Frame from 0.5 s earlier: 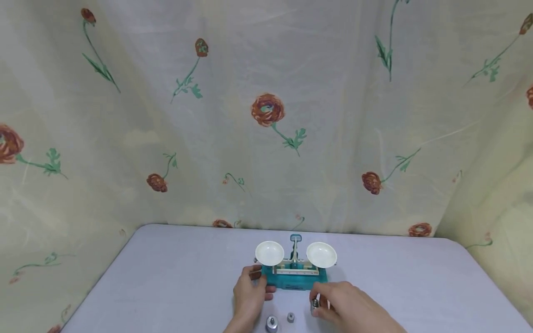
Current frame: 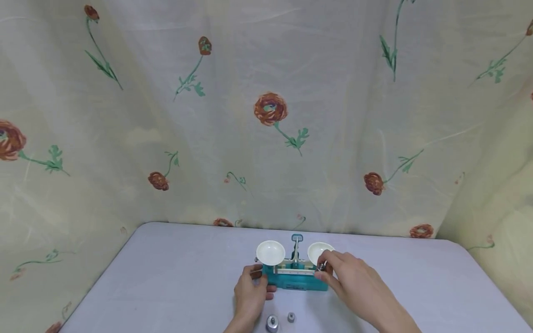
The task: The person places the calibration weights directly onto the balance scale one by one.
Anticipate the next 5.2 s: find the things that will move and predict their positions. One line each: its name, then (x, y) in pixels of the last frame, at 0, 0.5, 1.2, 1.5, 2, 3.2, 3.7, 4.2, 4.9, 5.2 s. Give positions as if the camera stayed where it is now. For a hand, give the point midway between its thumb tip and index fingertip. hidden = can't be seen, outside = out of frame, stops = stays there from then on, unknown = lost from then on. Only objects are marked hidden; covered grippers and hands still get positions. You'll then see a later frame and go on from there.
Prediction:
medium silver calibration weight: (321, 266) (319, 251) (317, 248) (316, 251) stops
right hand: (319, 267) (317, 249) (315, 246) (314, 249) (315, 249) (313, 266) (311, 300) (304, 322) (299, 330) (298, 331)

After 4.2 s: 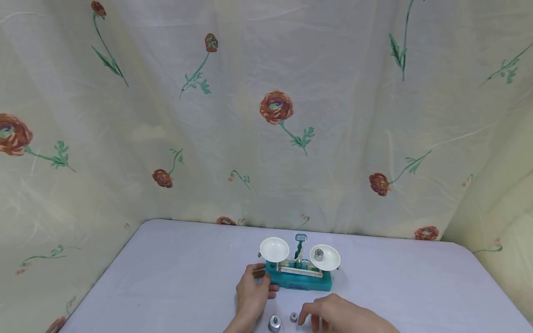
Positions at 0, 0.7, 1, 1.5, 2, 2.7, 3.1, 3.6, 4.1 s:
small silver calibration weight: hidden hidden hidden hidden (308, 323) (316, 289) (321, 270) (327, 260) (327, 262)
right hand: (307, 322) (302, 331) (300, 331) (300, 330) (305, 320) (314, 288) (318, 268) (325, 258) (324, 259)

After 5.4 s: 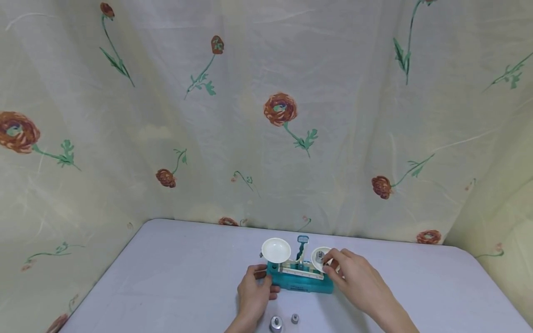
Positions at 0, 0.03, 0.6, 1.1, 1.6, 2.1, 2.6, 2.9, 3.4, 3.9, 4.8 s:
right hand: (324, 261) (324, 261) (321, 266) (318, 286) (318, 313) (314, 325) (317, 331) outside outside (321, 327) (318, 303)

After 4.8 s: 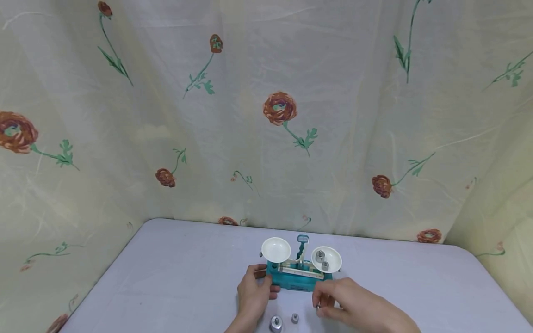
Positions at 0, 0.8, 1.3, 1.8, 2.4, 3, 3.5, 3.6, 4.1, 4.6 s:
tiny silver calibration weight: (318, 307) (320, 277) (326, 262) (331, 259) stops
right hand: (318, 303) (318, 272) (326, 260) (332, 255) (331, 254) (330, 254) (330, 254) (330, 254) (328, 257) (321, 265)

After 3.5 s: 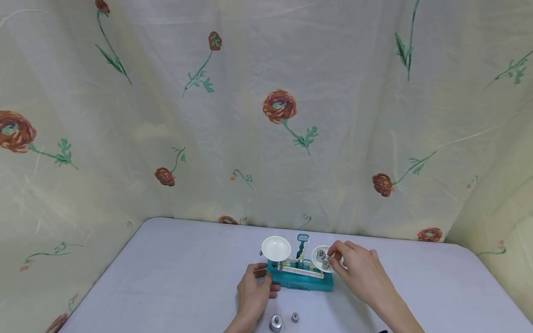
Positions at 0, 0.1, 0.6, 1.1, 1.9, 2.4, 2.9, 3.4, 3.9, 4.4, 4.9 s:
small silver calibration weight: (295, 317) (295, 317) (295, 317) (295, 317) (295, 317) (295, 317) (295, 317) (295, 317) (295, 316) (296, 316) (303, 308)
right hand: (330, 253) (331, 253) (328, 256) (321, 264) (312, 294) (305, 309) (302, 311) (297, 313) (295, 313) (296, 313) (304, 305)

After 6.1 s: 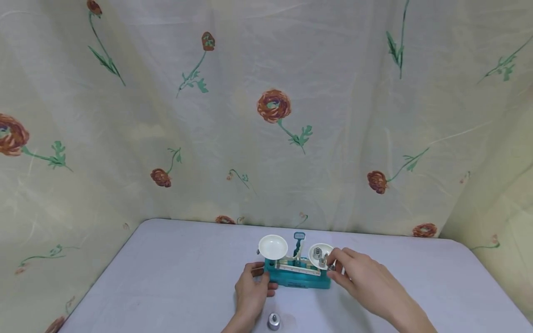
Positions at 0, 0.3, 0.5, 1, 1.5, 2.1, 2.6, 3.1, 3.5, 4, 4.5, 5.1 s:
right hand: (328, 266) (333, 258) (332, 259) (329, 257) (327, 258) (327, 259) (327, 258) (327, 258) (326, 258) (331, 245) (337, 247) (337, 260)

